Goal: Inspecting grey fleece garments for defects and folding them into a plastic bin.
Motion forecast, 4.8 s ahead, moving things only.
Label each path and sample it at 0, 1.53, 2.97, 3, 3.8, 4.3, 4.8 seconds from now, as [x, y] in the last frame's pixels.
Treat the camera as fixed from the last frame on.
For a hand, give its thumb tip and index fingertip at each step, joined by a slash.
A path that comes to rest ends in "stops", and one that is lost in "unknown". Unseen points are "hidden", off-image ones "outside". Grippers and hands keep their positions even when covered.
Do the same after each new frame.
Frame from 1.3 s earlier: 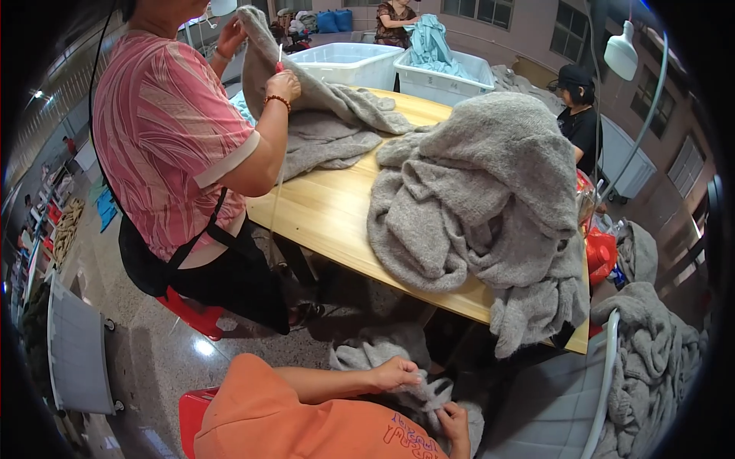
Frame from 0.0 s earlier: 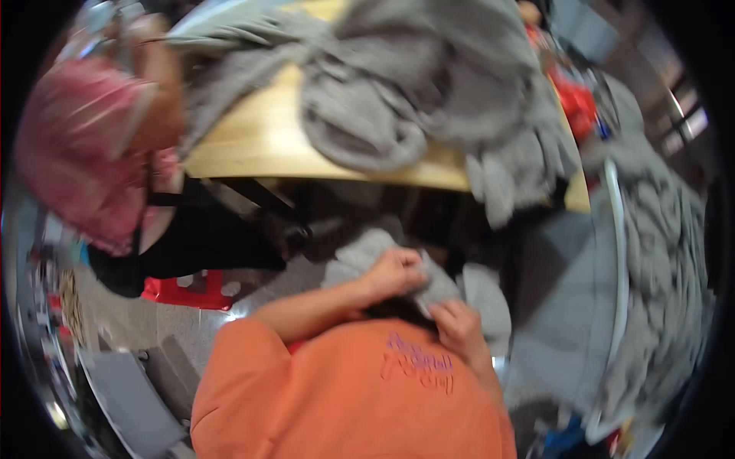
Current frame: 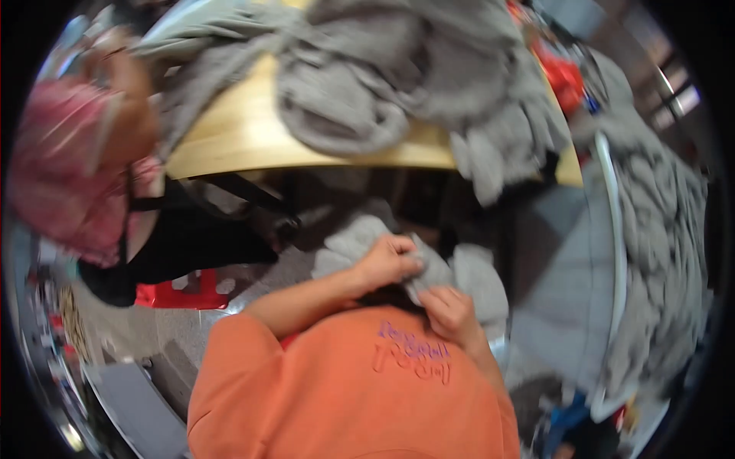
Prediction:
left hand: [421, 266]/[419, 268] [409, 273]/[411, 271] [408, 270]/[409, 270] [409, 271]/[409, 272] [404, 283]/[406, 284] [406, 287]/[404, 289] [399, 263]/[401, 265]
right hand: [431, 303]/[425, 297] [421, 283]/[415, 271] [419, 279]/[417, 272] [415, 279]/[414, 273] [415, 276]/[415, 275] [418, 276]/[416, 279] [418, 311]/[422, 298]

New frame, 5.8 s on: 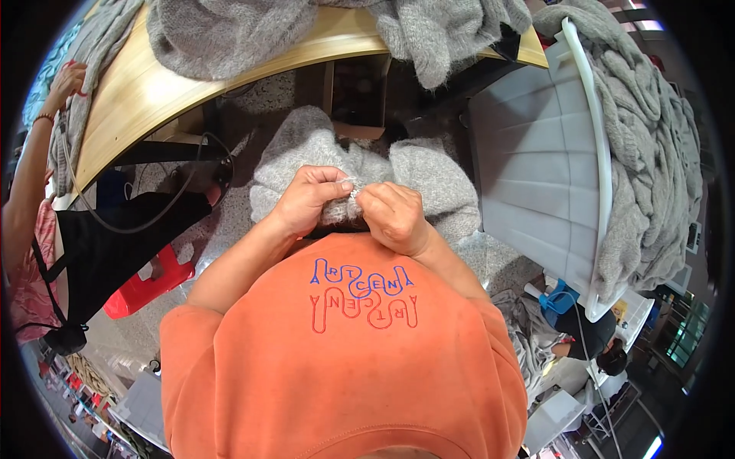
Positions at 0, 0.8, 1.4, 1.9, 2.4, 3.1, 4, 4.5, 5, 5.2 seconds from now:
grey fleece cardigan: [358, 174] [358, 173] [356, 175] [358, 171] [357, 170] [356, 168] [357, 165] [357, 165] [368, 179] [372, 186]
left hand: [350, 187]/[352, 189] [345, 189]/[348, 188] [344, 191]/[344, 188] [344, 189]/[345, 187] [343, 192]/[344, 192] [342, 191]/[346, 189] [333, 194]/[334, 195] [350, 209]/[351, 209] [312, 207]/[319, 203] [324, 205]/[331, 201]
right hand: [365, 208]/[363, 202] [365, 196]/[358, 183] [361, 199]/[359, 192] [364, 196]/[361, 189] [364, 200]/[362, 195] [362, 195]/[357, 187] [356, 200]/[351, 190] [352, 189]/[352, 191] [444, 226]/[454, 216] [454, 261]/[461, 259]

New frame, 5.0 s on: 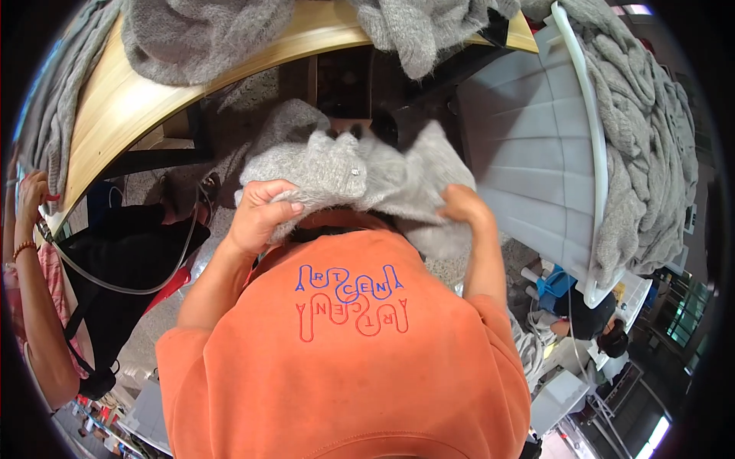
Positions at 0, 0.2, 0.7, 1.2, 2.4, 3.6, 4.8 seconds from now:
grey fleece cardigan: [356, 174] [362, 179] [364, 179] [371, 180] [371, 177] [362, 197] [360, 194]
left hand: [299, 209]/[305, 204] [311, 205]/[318, 201] [319, 214]/[326, 214] [318, 204]/[320, 205] [355, 208]/[355, 210] [347, 216]/[349, 216] [340, 216]/[341, 214]
right hand: [438, 217]/[447, 206] [450, 252]/[456, 249] [405, 206]/[397, 187] [410, 238]/[405, 222] [377, 227]/[370, 219] [371, 225]/[359, 220] [356, 225]/[347, 220]

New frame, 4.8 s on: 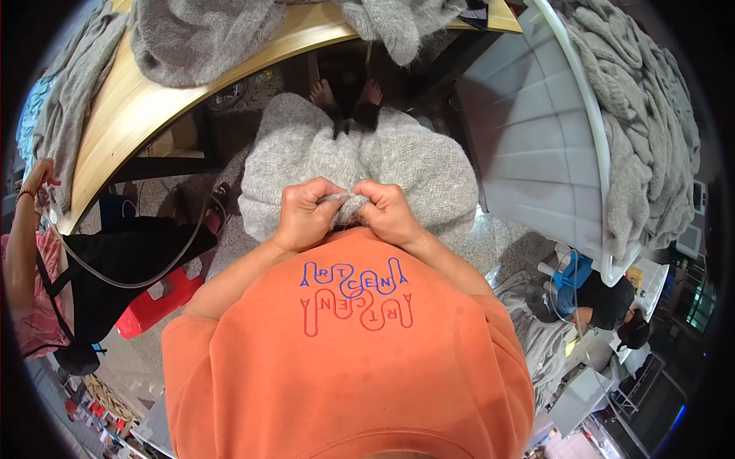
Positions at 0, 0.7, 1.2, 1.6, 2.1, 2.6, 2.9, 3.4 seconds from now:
grey fleece cardigan: [356, 169] [356, 145] [373, 159] [563, 113] hidden hidden hidden hidden
grey fleece garment: [207, 34] [207, 34] [207, 34] [207, 34] [207, 34] outside outside outside
left hand: [342, 199]/[342, 197] [338, 190]/[345, 180] [279, 194]/[270, 162] [563, 52]/[563, 9] [474, 55]/[471, 27] unknown
right hand: [358, 207]/[349, 204] [366, 188]/[356, 175] [431, 204]/[437, 173] [549, 153]/[554, 140] [434, 187]/[436, 171] [405, 195]/[406, 176] [397, 194]/[399, 175] [399, 198]/[400, 181]

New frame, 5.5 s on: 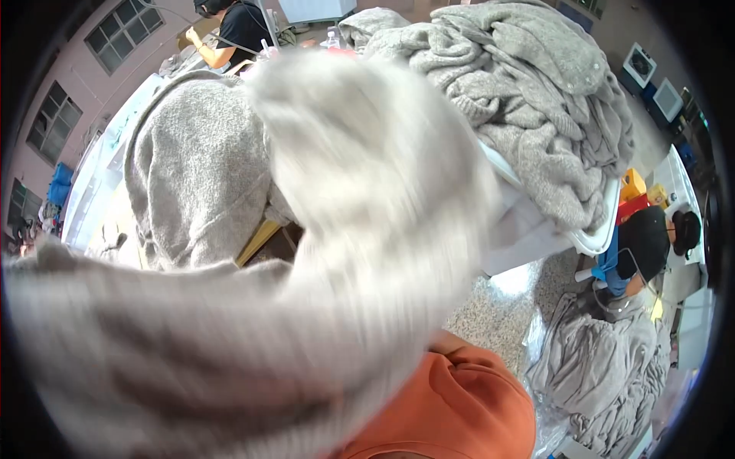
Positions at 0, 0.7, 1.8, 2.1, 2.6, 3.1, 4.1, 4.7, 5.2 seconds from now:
grey fleece cardigan: [322, 264] [301, 334] [237, 347] [265, 337] [277, 321] [293, 319] stops
left hand: [36, 262]/[38, 222] [190, 367]/[181, 355] [321, 320]/[318, 308] [288, 333]/[282, 328] [277, 305]/[273, 303] [306, 320]/[307, 316] [307, 318]/[310, 319] [302, 324]/[302, 314] [299, 322]/[298, 313]
right hand: [352, 323]/[346, 306] [427, 323]/[424, 310] [341, 317]/[331, 312] [359, 289]/[353, 286] [357, 283]/[347, 278] [324, 326]/[311, 320] [319, 319]/[310, 316] [321, 316]/[312, 314] [315, 311]/[310, 308]

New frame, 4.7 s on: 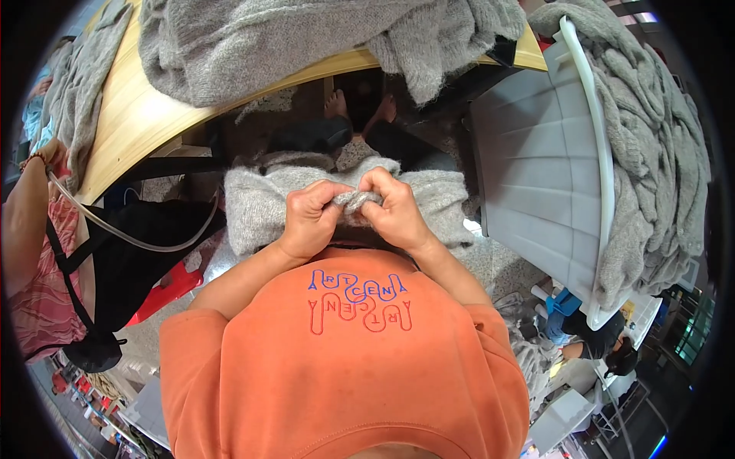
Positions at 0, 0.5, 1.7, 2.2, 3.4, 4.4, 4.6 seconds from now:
left hand: [340, 200]/[349, 189] [339, 198]/[350, 189] [348, 204]/[343, 206] [310, 187]/[311, 182] [349, 194]/[350, 191] [341, 205]/[340, 204] [336, 198]/[337, 195]
right hand: [367, 203]/[358, 194] [365, 194]/[363, 187] [356, 199]/[357, 200] [388, 195]/[385, 184] [377, 216]/[364, 204] [364, 210]/[351, 205] [358, 206]/[351, 197]

